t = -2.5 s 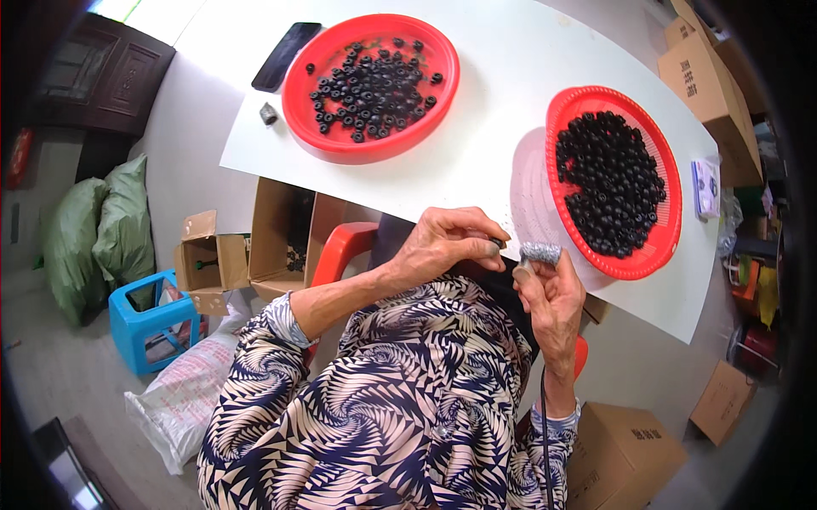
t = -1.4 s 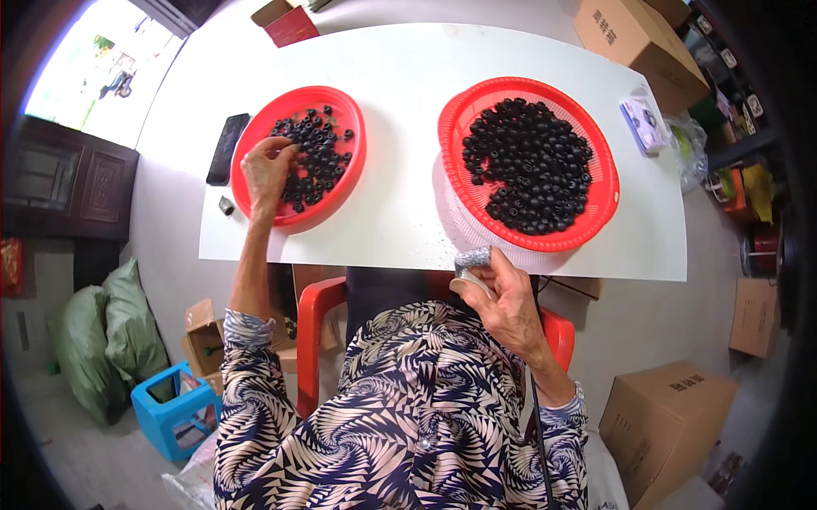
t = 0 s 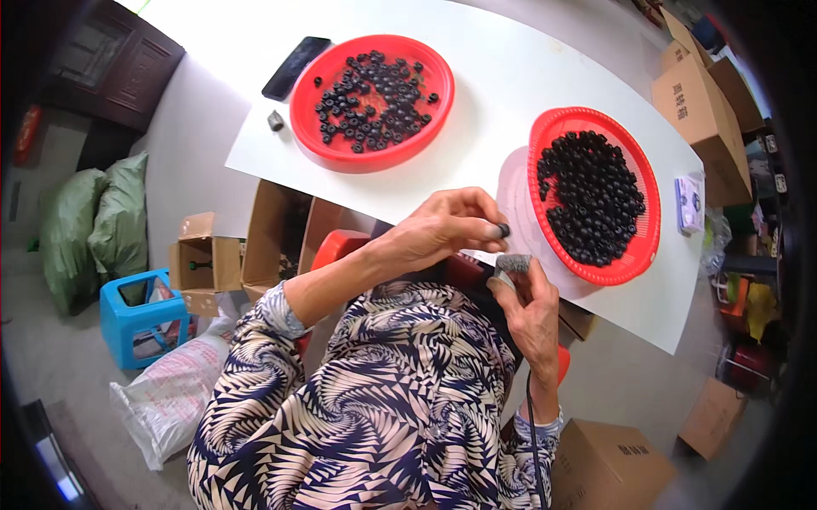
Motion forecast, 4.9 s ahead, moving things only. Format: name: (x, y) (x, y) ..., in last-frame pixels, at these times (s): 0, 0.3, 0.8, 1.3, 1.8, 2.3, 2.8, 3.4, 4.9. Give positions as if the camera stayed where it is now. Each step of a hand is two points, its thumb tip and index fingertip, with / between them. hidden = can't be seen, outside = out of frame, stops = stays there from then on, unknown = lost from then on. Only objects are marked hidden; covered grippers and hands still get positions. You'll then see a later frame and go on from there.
small metal trimming blade: (503, 277) (500, 273) (506, 278) (533, 276) (510, 278) (506, 279) (504, 278) (504, 278) (529, 264)
small black plastic bead: (503, 231) (494, 240) (494, 244) (493, 248) (496, 257) (496, 261) (496, 260) (494, 261) (495, 251)
left hand: (495, 231)/(505, 219) (483, 242)/(503, 231) (485, 245)/(496, 239) (484, 251)/(495, 239) (487, 264)/(498, 248) (487, 266)/(496, 253) (486, 267)/(495, 255) (484, 267)/(494, 256) (487, 253)/(500, 244)
right hand: (493, 281)/(509, 279) (491, 281)/(506, 274) (493, 282)/(505, 272) (520, 283)/(536, 261) (500, 282)/(517, 272) (493, 285)/(514, 275) (492, 284)/(513, 275) (492, 283)/(512, 273) (523, 274)/(537, 264)

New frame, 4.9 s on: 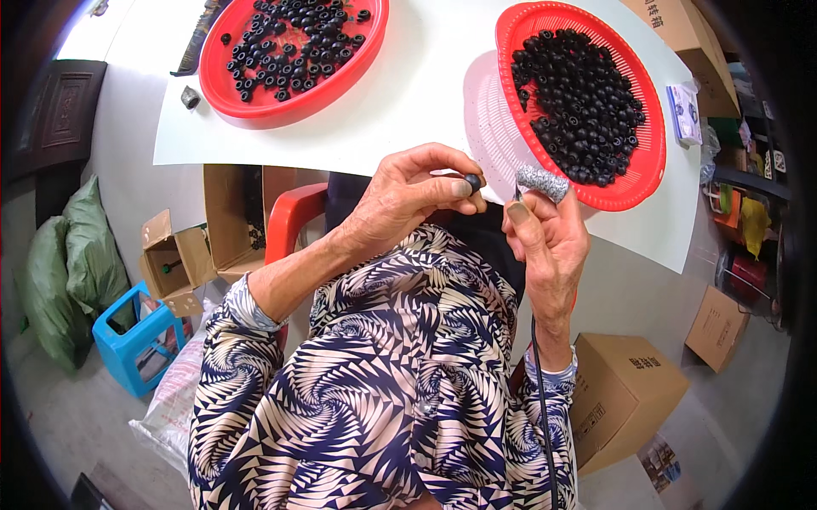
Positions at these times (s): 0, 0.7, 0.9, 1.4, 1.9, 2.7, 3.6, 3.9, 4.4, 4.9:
small metal trimming blade: (518, 194) (497, 200) (497, 200) (497, 202) (499, 201) (486, 215) (495, 210) (488, 202) stops
small black plastic bead: (472, 182) (469, 186) (470, 184) (472, 183) (378, 76) hidden hidden hidden hidden hidden
small black plastic bead: hidden hidden hidden hidden hidden hidden (495, 132) (464, 164) (460, 173) (463, 179)
left hand: (463, 186)/(478, 173) (458, 186)/(468, 175) (461, 194)/(471, 177) (462, 185)/(478, 177) (368, 75)/(375, 67) (526, 93)/(523, 93) (479, 128)/(492, 119) (448, 165)/(460, 149) (450, 171)/(461, 165) (455, 186)/(467, 177)
right hand: (513, 207)/(528, 191) (494, 211)/(506, 208) (494, 210)/(508, 208) (492, 209)/(499, 197) (492, 209)/(501, 206) (472, 222)/(489, 209) (478, 214)/(490, 202) (477, 211)/(491, 205) (480, 209)/(494, 207) (483, 209)/(499, 209)

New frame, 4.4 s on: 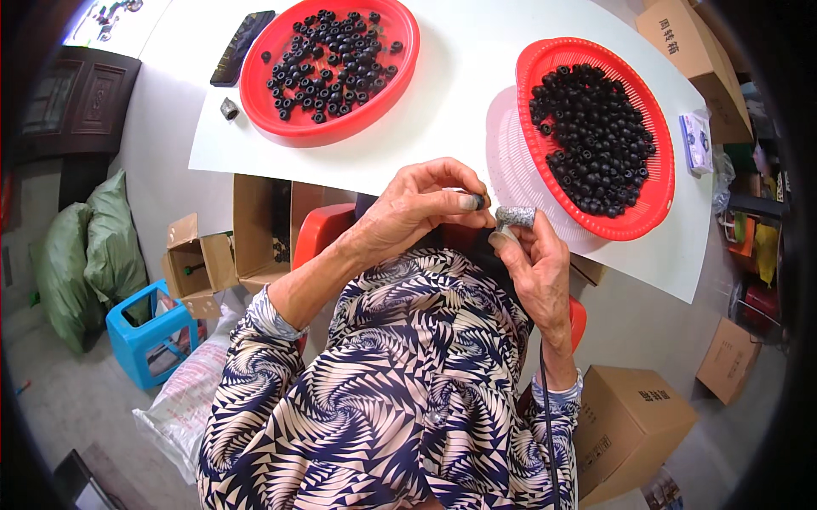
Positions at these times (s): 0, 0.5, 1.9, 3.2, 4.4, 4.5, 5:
small black plastic bead: (479, 201) (482, 207) (487, 220) stops
left hand: (469, 199)/(480, 193) (474, 213)/(486, 205) (478, 229)/(487, 208) stops
right hand: (496, 235)/(510, 234) (499, 235)/(514, 236) (487, 249)/(510, 239) stops

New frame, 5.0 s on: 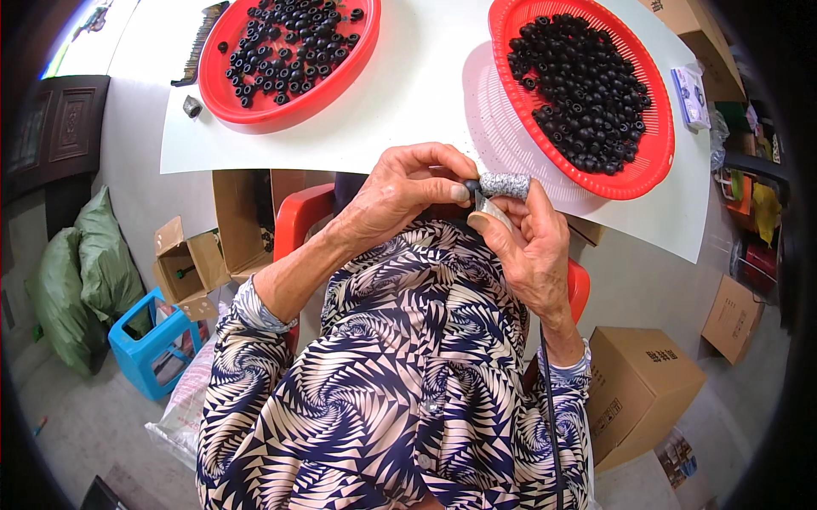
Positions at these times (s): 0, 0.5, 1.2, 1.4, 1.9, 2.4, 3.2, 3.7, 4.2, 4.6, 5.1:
small metal trimming blade: (488, 207) (487, 207) (507, 197) (498, 198) (494, 201) (494, 203) (485, 211) stops
left hand: (460, 199)/(469, 178) (462, 200)/(469, 180) (463, 185)/(478, 175) (462, 186)/(476, 181) (460, 185)/(468, 173) (453, 177)/(467, 170) (457, 184)/(470, 180) stops
right hand: (474, 216)/(498, 205) (474, 215)/(494, 200) (502, 207)/(517, 194) (493, 211)/(510, 201) (491, 213)/(505, 205) (485, 215)/(501, 189) (473, 221)/(495, 199) (475, 221)/(494, 202) (474, 221)/(495, 202) (475, 219)/(495, 205) (476, 221)/(491, 197)

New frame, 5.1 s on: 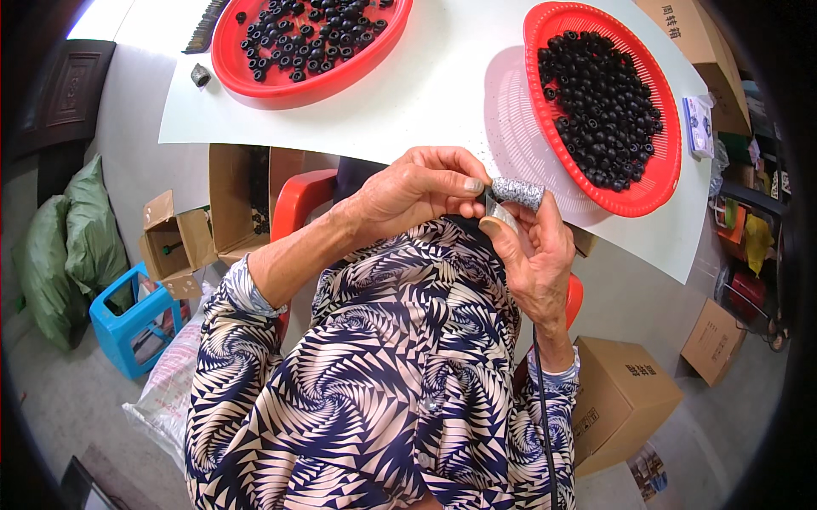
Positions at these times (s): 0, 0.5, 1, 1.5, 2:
small metal trimming blade: (497, 209) (495, 214) (525, 200) (511, 198) (507, 207)
small black plastic bead: (483, 195) (479, 200) (482, 173) (474, 173) (481, 179)
left hand: (472, 183)/(484, 181) (471, 189)/(479, 189) (468, 169)/(487, 163) (463, 166)/(483, 162) (472, 176)/(485, 167)
right hand: (489, 221)/(504, 199) (488, 224)/(502, 196) (522, 210)/(531, 185) (509, 210)/(514, 195) (502, 217)/(509, 198)

